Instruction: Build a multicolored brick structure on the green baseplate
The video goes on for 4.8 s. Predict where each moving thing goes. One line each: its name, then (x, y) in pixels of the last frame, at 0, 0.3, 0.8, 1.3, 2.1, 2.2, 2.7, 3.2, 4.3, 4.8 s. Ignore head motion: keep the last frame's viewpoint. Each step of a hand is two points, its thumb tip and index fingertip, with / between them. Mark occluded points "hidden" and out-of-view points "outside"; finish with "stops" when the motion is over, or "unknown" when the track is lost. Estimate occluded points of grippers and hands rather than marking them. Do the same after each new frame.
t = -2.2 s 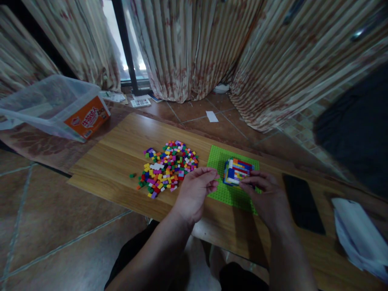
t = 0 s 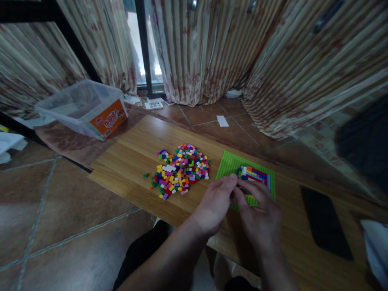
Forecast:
small pink brick: (234, 184) (235, 182) (244, 186) (258, 194) (255, 192) hidden hidden hidden hidden hidden
left hand: (237, 176)/(243, 188) (240, 177)/(240, 190) (236, 176)/(243, 187) (235, 175)/(240, 182) (230, 173)/(233, 178) (210, 167)/(213, 166) (189, 166)/(194, 160) (203, 168)/(204, 166) (199, 179)/(199, 177) (204, 178)/(207, 182)
right hand: (237, 189)/(235, 184) (238, 190)/(234, 185) (251, 189)/(246, 187) (261, 194)/(259, 194) (258, 192)/(258, 194) (258, 193)/(260, 194) (268, 189)/(266, 191) (296, 189)/(292, 189) (251, 190)/(246, 188) (251, 191)/(246, 189)

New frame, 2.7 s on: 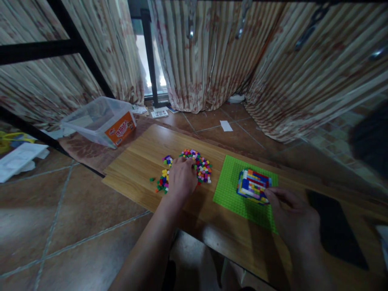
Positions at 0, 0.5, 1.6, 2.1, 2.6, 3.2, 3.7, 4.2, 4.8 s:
small white brick: (209, 181) (209, 181) (209, 181) (211, 182) (247, 191) (259, 196) stops
left hand: (192, 170)/(196, 165) (205, 171)/(206, 170) (202, 182)/(202, 181) (206, 181)/(210, 185) (244, 194)/(249, 194) (255, 200)/(257, 194) (245, 190)/(247, 189) stops
right hand: (268, 191)/(267, 194) (295, 191)/(292, 191) (251, 193)/(246, 190) (251, 193)/(247, 191) (264, 195)/(261, 190) (264, 198)/(260, 196) (267, 198)/(264, 198) (265, 196)/(263, 198) (264, 196)/(263, 198)

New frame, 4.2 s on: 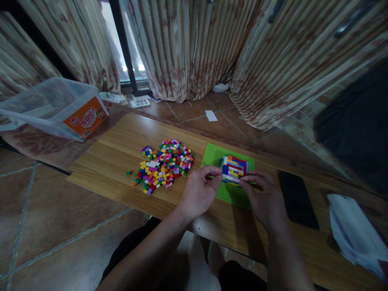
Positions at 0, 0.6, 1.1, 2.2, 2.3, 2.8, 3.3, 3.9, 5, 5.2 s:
left hand: (223, 177)/(225, 177) (221, 177)/(224, 178) (221, 178)/(224, 179) (229, 195)/(226, 179) (230, 197)/(226, 180) (231, 193)/(229, 174) unknown
right hand: (241, 180)/(240, 182) (240, 180)/(240, 181) (241, 180)/(240, 182) (251, 165)/(244, 162) (252, 166)/(245, 165) (255, 171)/(247, 177) (240, 175)/(241, 176) (202, 180)/(200, 176) (159, 182)/(158, 182) (163, 179)/(162, 179)

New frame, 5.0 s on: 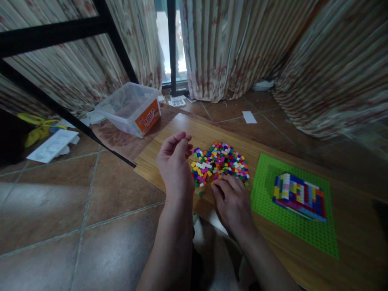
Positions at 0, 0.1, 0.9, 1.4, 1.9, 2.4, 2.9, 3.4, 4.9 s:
small yellow brick: hidden (218, 190) (265, 173) hidden hidden hidden hidden hidden hidden
left hand: (189, 140)/(187, 136) (193, 140)/(191, 137) (260, 178)/(265, 178) (234, 176)/(240, 179) (215, 170)/(223, 169) (226, 168)/(230, 168) (228, 167)/(232, 168) (236, 167)/(236, 177) (230, 154)/(233, 158)
right hand: (215, 185)/(212, 184) (220, 183)/(217, 182) (267, 177)/(263, 174) (254, 177)/(250, 179) (252, 179)/(249, 173) (251, 183)/(245, 180) (241, 185)/(241, 184) (244, 182)/(243, 180) (257, 183)/(253, 179)

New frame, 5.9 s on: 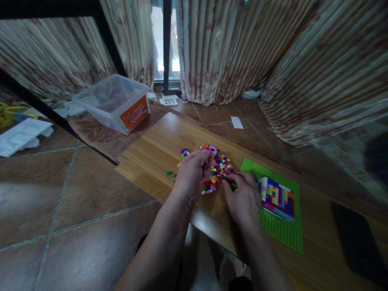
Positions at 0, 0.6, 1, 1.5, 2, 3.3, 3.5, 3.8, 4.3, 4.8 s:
small green brick: hidden hidden (229, 178) (238, 176) hidden hidden hidden hidden hidden hidden
left hand: (213, 153)/(213, 158) (218, 158)/(217, 166) (227, 169)/(226, 181) (227, 167)/(230, 177) (233, 162)/(237, 177) (213, 150)/(216, 158) (214, 151)/(216, 159) (216, 152)/(216, 159) (225, 162)/(223, 168) (228, 165)/(231, 170)
right hand: (225, 180)/(226, 178) (229, 177)/(227, 175) (231, 182)/(228, 177) (238, 180)/(238, 174) (235, 182)/(234, 172) (226, 173)/(226, 172) (226, 173)/(226, 171) (225, 172)/(225, 170) (229, 173)/(229, 169) (228, 173)/(227, 165)

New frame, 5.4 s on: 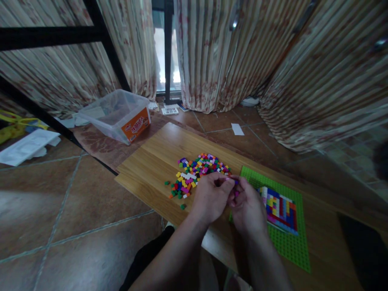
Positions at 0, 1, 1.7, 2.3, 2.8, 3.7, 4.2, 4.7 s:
left hand: (235, 180)/(235, 186) (229, 178)/(231, 188) (222, 178)/(225, 186) (220, 168)/(220, 176) (267, 191)/(266, 199) (255, 199)/(256, 201) (235, 188)/(236, 191) unknown
right hand: (240, 178)/(232, 180) (232, 181)/(231, 181) (244, 176)/(242, 177) (249, 177)/(248, 176) (299, 193)/(294, 186) (302, 194)/(290, 185) (277, 187)/(272, 177) (272, 187)/(267, 177)

